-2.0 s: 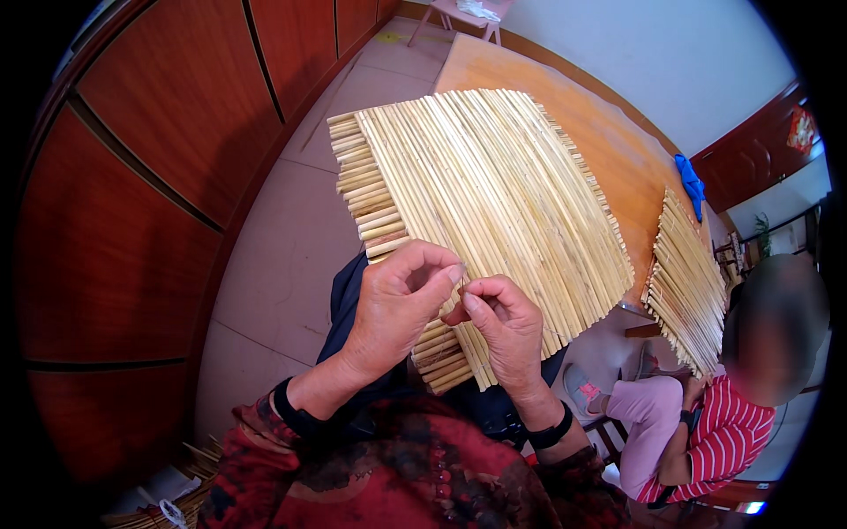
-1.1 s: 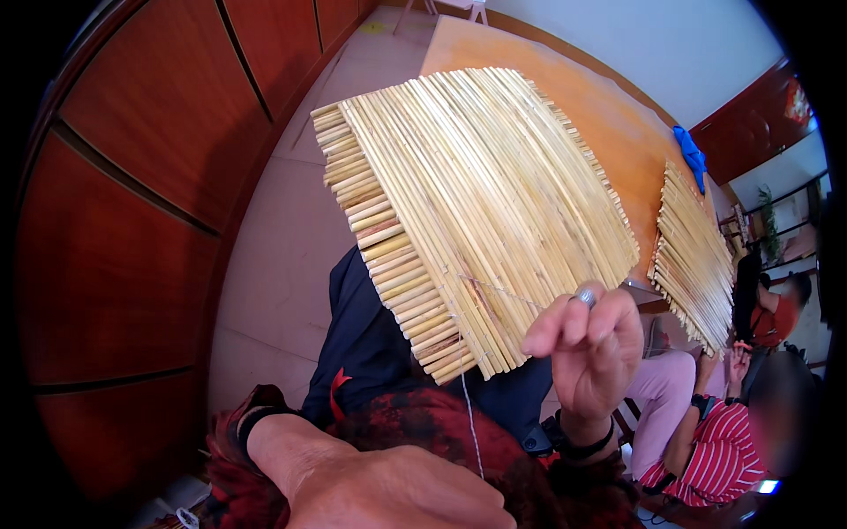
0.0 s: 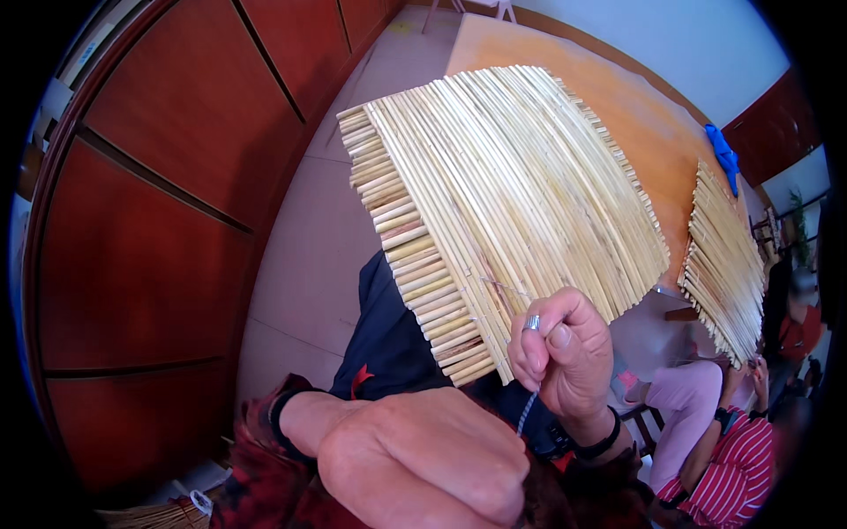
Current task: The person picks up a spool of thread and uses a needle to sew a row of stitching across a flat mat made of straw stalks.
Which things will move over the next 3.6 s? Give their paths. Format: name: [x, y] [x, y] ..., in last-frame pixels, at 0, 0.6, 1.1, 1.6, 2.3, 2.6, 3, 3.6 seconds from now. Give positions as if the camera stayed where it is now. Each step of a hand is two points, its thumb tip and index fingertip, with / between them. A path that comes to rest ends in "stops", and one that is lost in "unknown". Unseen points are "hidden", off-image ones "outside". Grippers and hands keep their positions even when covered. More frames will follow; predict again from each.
metal sewing needle: hidden [557, 350] [536, 302] [505, 296] [505, 292] [505, 290] [484, 278] [454, 262]
thin white thread: [525, 414] [526, 443] [512, 331] [502, 296] [503, 287] [510, 306] [499, 290] [453, 261]
left hand: outside outside [456, 375]/[442, 394] [487, 300]/[496, 295] [492, 296]/[502, 290] [492, 288]/[499, 285] [489, 286]/[501, 285] [435, 272]/[442, 264]
right hand: [541, 340]/[539, 334] [549, 350]/[541, 345] [535, 314]/[527, 313] [510, 305]/[506, 293] [506, 288]/[505, 279] [552, 261]/[540, 257] [501, 295]/[494, 270] [485, 255]/[472, 255]

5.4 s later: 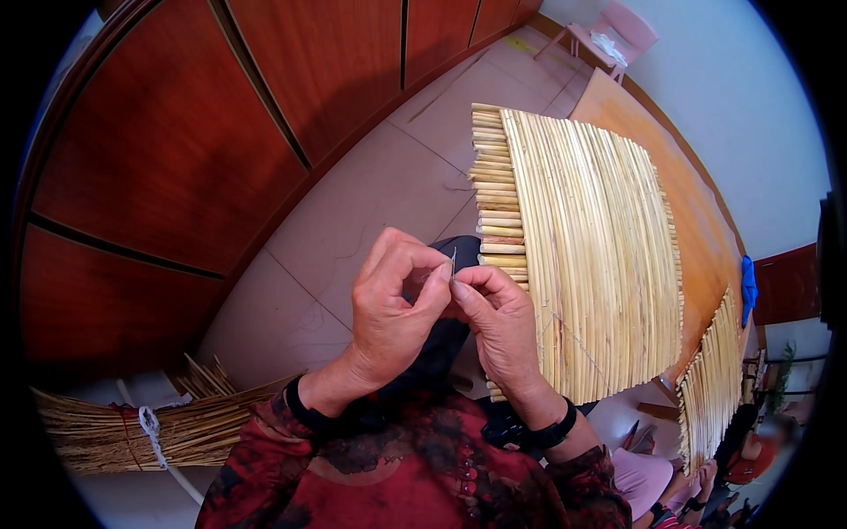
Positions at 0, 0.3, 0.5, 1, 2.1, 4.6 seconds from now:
metal sewing needle: hidden hidden [454, 264] [456, 264] [467, 262] [471, 268]
thin white thread: [450, 261] [451, 258] [451, 257] [459, 251] [466, 256] [473, 256]
left hand: [441, 270]/[439, 266] [442, 269]/[439, 265] [442, 267]/[439, 263] [445, 263]/[443, 261] [450, 264]/[454, 264] [459, 266]/[459, 266]

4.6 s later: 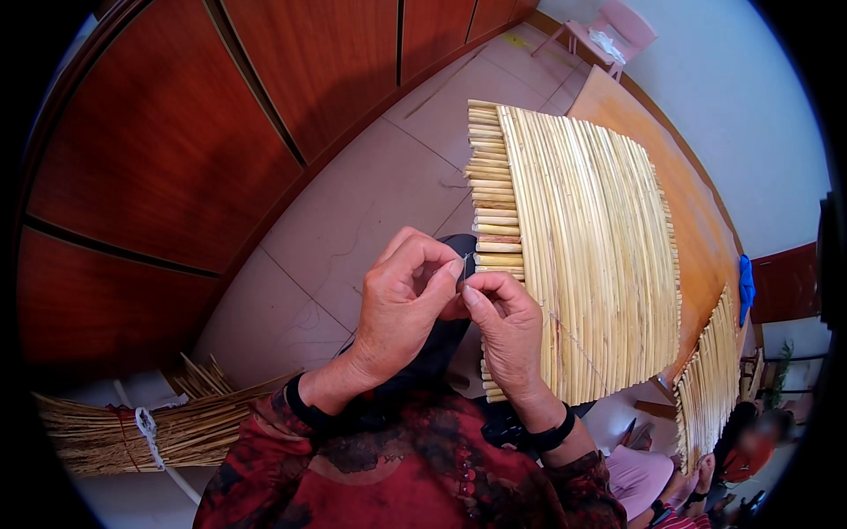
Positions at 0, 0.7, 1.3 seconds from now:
thin white thread: [466, 258] [465, 261] [527, 402]
left hand: [453, 268]/[452, 268] [456, 264]/[460, 266] [535, 509]/[533, 523]
right hand: [467, 293]/[463, 285] [464, 294]/[459, 284] [542, 362]/[549, 355]

